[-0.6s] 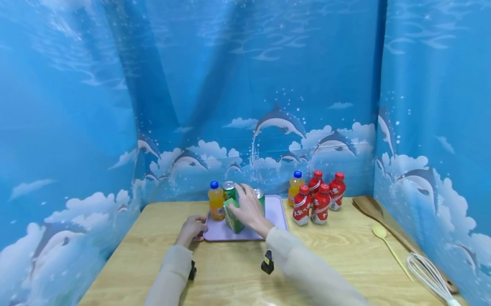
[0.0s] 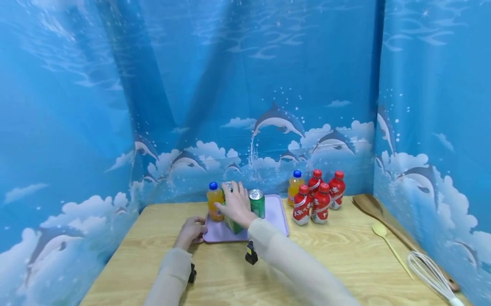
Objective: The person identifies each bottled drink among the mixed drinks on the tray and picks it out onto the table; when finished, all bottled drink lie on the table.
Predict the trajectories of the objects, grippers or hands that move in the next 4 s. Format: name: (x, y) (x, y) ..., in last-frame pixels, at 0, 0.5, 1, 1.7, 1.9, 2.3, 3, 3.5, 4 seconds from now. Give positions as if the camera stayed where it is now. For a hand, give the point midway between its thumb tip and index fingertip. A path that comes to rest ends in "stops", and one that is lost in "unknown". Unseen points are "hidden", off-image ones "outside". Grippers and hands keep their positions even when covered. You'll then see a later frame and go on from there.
orange drink bottle with blue cap: (216, 202) (216, 202) (215, 205) (212, 193) (211, 189) (212, 185) (231, 191) (259, 198) (292, 203)
right hand: (218, 193) (213, 193) (211, 194) (207, 182) (207, 179) (208, 175) (228, 181) (258, 185) (288, 192)

